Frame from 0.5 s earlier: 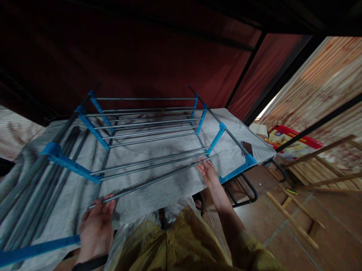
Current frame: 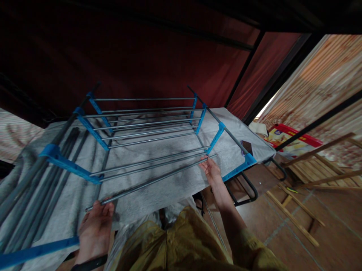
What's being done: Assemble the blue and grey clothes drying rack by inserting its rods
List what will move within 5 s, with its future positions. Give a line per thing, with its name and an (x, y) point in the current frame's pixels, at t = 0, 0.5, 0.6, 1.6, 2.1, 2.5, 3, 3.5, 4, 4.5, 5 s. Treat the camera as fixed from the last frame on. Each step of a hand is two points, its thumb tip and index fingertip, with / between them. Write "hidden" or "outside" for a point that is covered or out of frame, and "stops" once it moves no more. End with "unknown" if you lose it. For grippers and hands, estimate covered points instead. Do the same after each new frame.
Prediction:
grey metal rod: (164, 176) (163, 177) (163, 177) (162, 177) (161, 177) (160, 182) (159, 183) (163, 182) stops
left hand: (103, 204)/(99, 207) (106, 201)/(105, 201) stops
right hand: (208, 158)/(207, 158) (208, 157)/(208, 160) (208, 157)/(208, 160) (206, 159)/(206, 159) (206, 158)/(207, 160) (206, 165)/(206, 167) stops

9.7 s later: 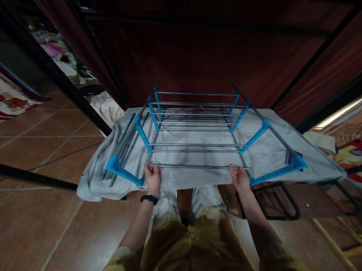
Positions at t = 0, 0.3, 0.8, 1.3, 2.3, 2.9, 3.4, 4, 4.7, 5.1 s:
left hand: (157, 165)/(152, 162) (158, 164)/(153, 162) (156, 165)/(152, 163) (158, 164)/(153, 162) (157, 163)/(153, 162) (152, 165)/(149, 165) (158, 164)/(155, 167) (167, 166)/(164, 169) (169, 164)/(167, 169) (171, 165)/(172, 168)
right hand: (238, 167)/(238, 167) (239, 168)/(238, 167) (238, 166)/(238, 166) (239, 167)/(238, 167) (239, 166)/(238, 165) (241, 160)/(241, 160) (239, 159)/(240, 161) (237, 162)/(238, 162) stops

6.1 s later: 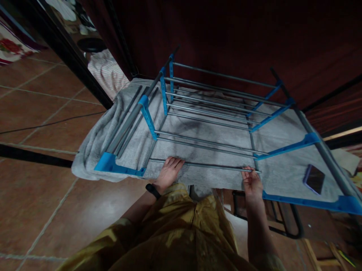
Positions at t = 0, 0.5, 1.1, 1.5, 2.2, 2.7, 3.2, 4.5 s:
left hand: (180, 168)/(187, 163) (178, 167)/(184, 163) (166, 159)/(167, 154) (165, 157)/(163, 152) (160, 155)/(152, 151) (159, 154)/(153, 151) (159, 154)/(158, 155) (165, 156)/(166, 157)

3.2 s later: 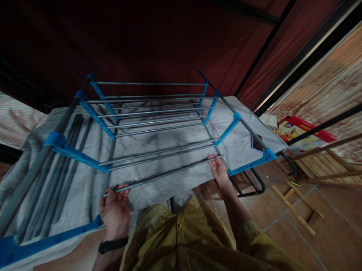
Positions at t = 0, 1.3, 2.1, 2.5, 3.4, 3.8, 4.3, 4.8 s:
left hand: (115, 189)/(114, 191) (124, 188)/(125, 188) (133, 185)/(132, 189) (131, 185)/(129, 193) (121, 190)/(125, 191) (122, 194)/(115, 195) (116, 194)/(106, 197) (117, 195)/(111, 196)
right hand: (216, 156)/(216, 157) (216, 157)/(216, 156) (216, 156)/(216, 158) (214, 158)/(215, 157) (212, 156)/(214, 156) (214, 154)/(216, 156) (216, 151)/(219, 153) (220, 145)/(221, 146)

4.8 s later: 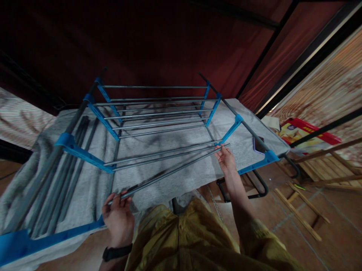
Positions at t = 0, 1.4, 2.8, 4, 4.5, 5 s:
left hand: (120, 194)/(115, 195) (118, 195)/(115, 198) (144, 182)/(146, 187) (142, 189)/(148, 180) (131, 189)/(133, 182) (123, 188)/(116, 182)
right hand: (222, 146)/(223, 147) (220, 145)/(221, 148) (216, 161)/(216, 161) stops

